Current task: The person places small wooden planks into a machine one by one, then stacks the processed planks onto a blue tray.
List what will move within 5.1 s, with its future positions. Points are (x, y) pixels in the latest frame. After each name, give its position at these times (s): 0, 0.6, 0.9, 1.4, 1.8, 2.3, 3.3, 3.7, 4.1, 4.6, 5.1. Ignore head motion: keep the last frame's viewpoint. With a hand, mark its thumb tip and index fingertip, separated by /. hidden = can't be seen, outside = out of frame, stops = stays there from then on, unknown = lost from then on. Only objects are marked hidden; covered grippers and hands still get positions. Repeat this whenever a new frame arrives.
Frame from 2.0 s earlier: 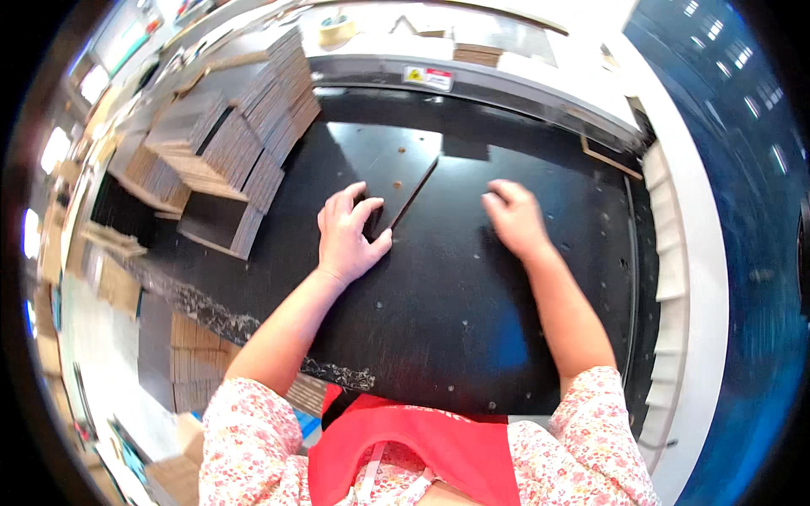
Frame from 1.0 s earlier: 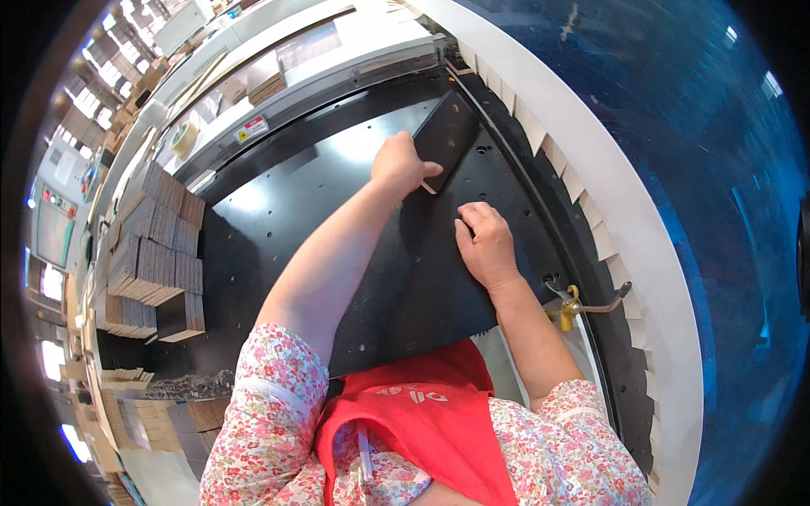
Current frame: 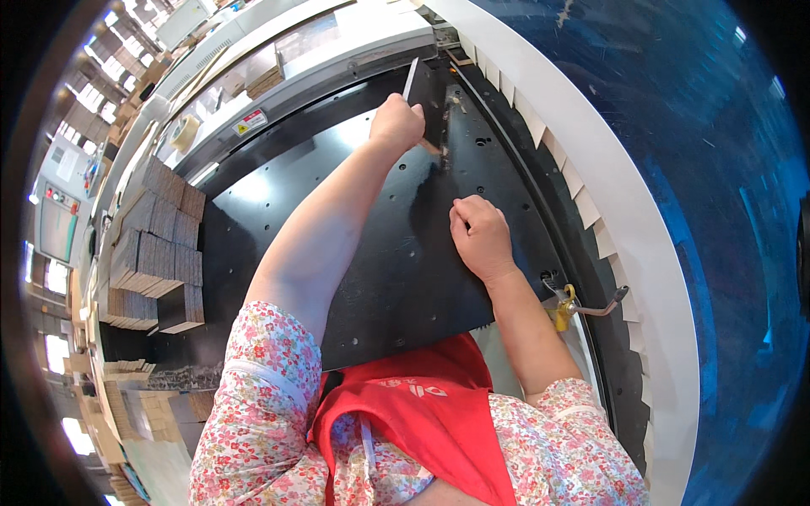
black wooden plank with two holes: (427, 108) (475, 124) (468, 118) (446, 118) (445, 115) (403, 92) (332, 170) (307, 196) (381, 193) (389, 191) (393, 193)
yellow air blow gun with metal nozzle: (564, 307) (564, 307) (564, 307) (564, 307) (564, 307) (564, 307) (564, 307) (564, 307) (567, 284) (475, 300) (593, 284)
left hand: (421, 108)/(407, 113) (445, 142)/(455, 125) (435, 130)/(436, 122) (421, 135)/(408, 127) (424, 137)/(409, 129) (409, 130)/(403, 112) (338, 204)/(341, 192) (307, 229)/(311, 212) (366, 206)/(373, 205) (381, 200)/(383, 200) (377, 202)/(381, 196)
right hand: (453, 214)/(453, 208) (456, 208)/(457, 202) (457, 209)/(458, 205) (456, 210)/(456, 204) (456, 210)/(456, 203) (457, 209)/(457, 204) (465, 209)/(466, 203) (554, 329)/(571, 316) (561, 281)/(576, 262) (488, 317)/(503, 306) (574, 269)/(572, 259)

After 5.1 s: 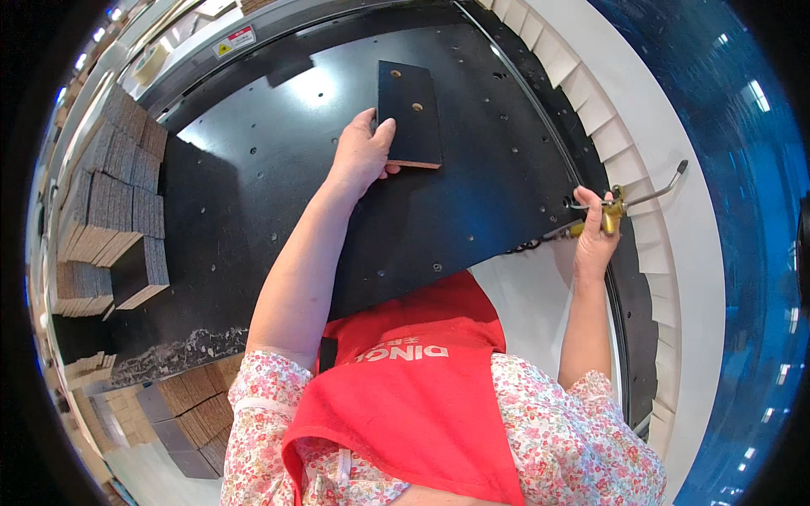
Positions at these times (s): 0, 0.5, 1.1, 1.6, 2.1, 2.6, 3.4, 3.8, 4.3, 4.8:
black wooden plank with two holes: (409, 114) (408, 114) (149, 362) (252, 493) (246, 457) (247, 455) (248, 452) (248, 455) (249, 456) (252, 463)
yellow air blow gun with metal nozzle: (613, 211) (596, 229) stops
left hand: (393, 120)/(390, 118) (388, 124)/(384, 120) (177, 397)/(170, 383) (262, 498)/(262, 493) (257, 465)/(258, 462) (256, 461)/(260, 460) (259, 459)/(263, 460) (259, 449)/(262, 460) (274, 448)/(256, 461) (289, 454)/(275, 455)
right hand: (591, 198)/(584, 191) (551, 256)/(578, 237) (395, 236)/(383, 230) (351, 218)/(344, 217) (354, 201)/(352, 192) (354, 199)/(349, 189) (354, 203)/(350, 193) (355, 203)/(349, 194) (356, 208)/(349, 199) (340, 235)/(334, 232)

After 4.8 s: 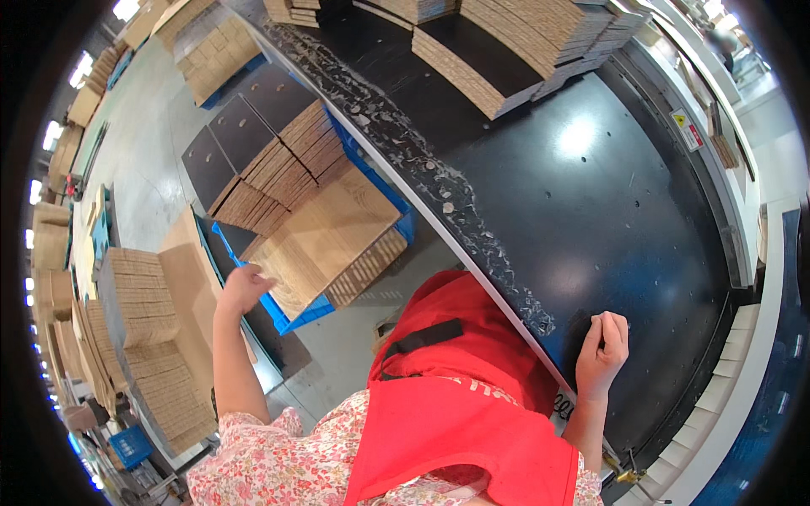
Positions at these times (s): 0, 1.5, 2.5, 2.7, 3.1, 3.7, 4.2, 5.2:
plain black wooden plank: (478, 54) (461, 47) (622, 237) (635, 296) (634, 305) (643, 302) (648, 302) (678, 329)
left hand: (272, 285)/(257, 264) (459, 64)/(451, 72) (571, 212)/(584, 200) (572, 289)/(593, 285) (572, 322)/(593, 318) (598, 257)/(604, 241) (589, 212)/(590, 204) (587, 205)/(587, 200)
right hand: (599, 319)/(601, 313) (590, 317)/(593, 313) (586, 322)/(592, 315) (592, 341)/(604, 338) (613, 346)/(617, 343) (641, 324)/(645, 318) (644, 320)/(654, 312) (675, 347)/(683, 347)

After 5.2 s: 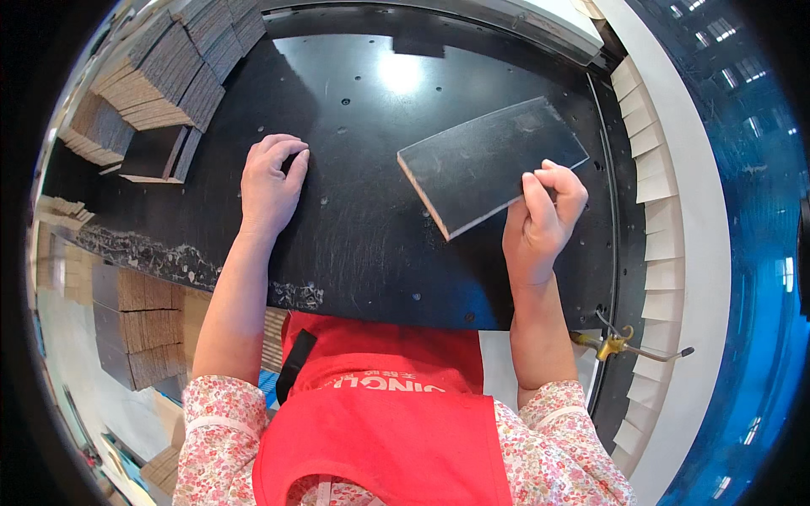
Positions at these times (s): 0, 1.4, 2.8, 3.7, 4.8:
plain black wooden plank: (492, 164) (486, 159) (485, 158) (494, 157) (509, 144)
left hand: (302, 153)/(300, 149) (305, 156)/(304, 151) (309, 157)/(306, 150) (363, 114)/(361, 107) (357, 112)/(350, 96)
right hand: (519, 183)/(521, 176) (494, 177)/(496, 165) (495, 179)/(497, 165) (500, 173)/(502, 157) (508, 155)/(510, 137)

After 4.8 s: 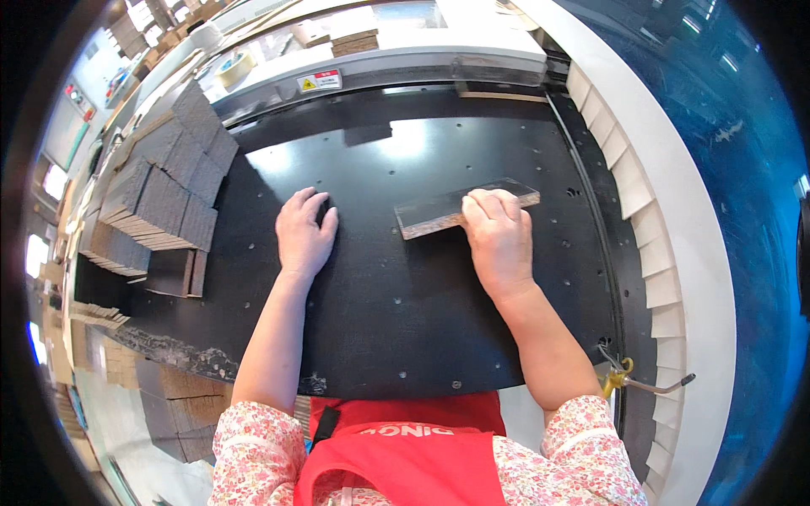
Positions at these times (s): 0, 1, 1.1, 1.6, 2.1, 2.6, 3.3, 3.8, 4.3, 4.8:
black wooden plank with two holes: (500, 86) (385, 96) (376, 108) (331, 173) (333, 178) (332, 177) (341, 161) (346, 146) (348, 146) (344, 153)
plain black wooden plank: (466, 209) (478, 200) (482, 198) (481, 195) (484, 198) (483, 196) (503, 127) (525, 91) stops
left hand: (330, 212)/(320, 197) (377, 136)/(368, 118) (373, 149)/(364, 132) (353, 220)/(342, 198) (358, 221)/(345, 194) (359, 222)/(343, 193) (354, 223)/(340, 192) (349, 230)/(338, 196) (355, 227)/(343, 192) (354, 226)/(343, 193)
right hand: (468, 220)/(465, 201) (473, 240)/(484, 224) (477, 235)/(488, 220) (478, 227)/(486, 215) (479, 226)/(490, 214) (477, 227)/(489, 216) (507, 148)/(511, 147) (535, 106)/(541, 101) (501, 100)/(535, 109) (504, 93)/(533, 108)

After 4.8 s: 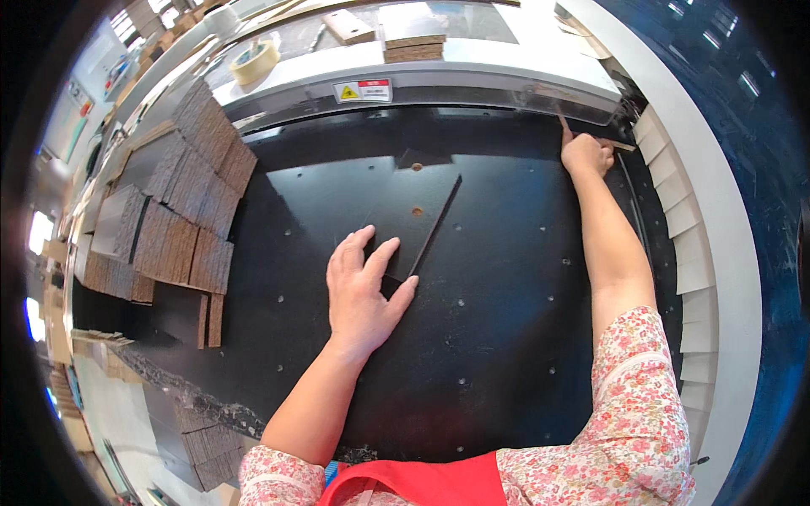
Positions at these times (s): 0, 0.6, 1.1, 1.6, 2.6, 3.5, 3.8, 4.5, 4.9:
black wooden plank with two holes: (415, 218) (420, 211) (527, 214) (589, 192) (630, 200) (595, 163) (589, 151) (656, 202) (650, 230)
left hand: (405, 282)/(393, 243) (413, 263)/(351, 224) (501, 258)/(470, 196) (588, 206)/(552, 197) (604, 204)/(619, 195) (582, 170)/(563, 159) (577, 159)/(556, 147) (630, 195)/(649, 197) (631, 208)/(645, 211)
right hand: (563, 124)/(588, 142) (559, 166)/(575, 169) (538, 322)/(544, 302) (536, 311)/(541, 297) (531, 304)/(532, 291) stops

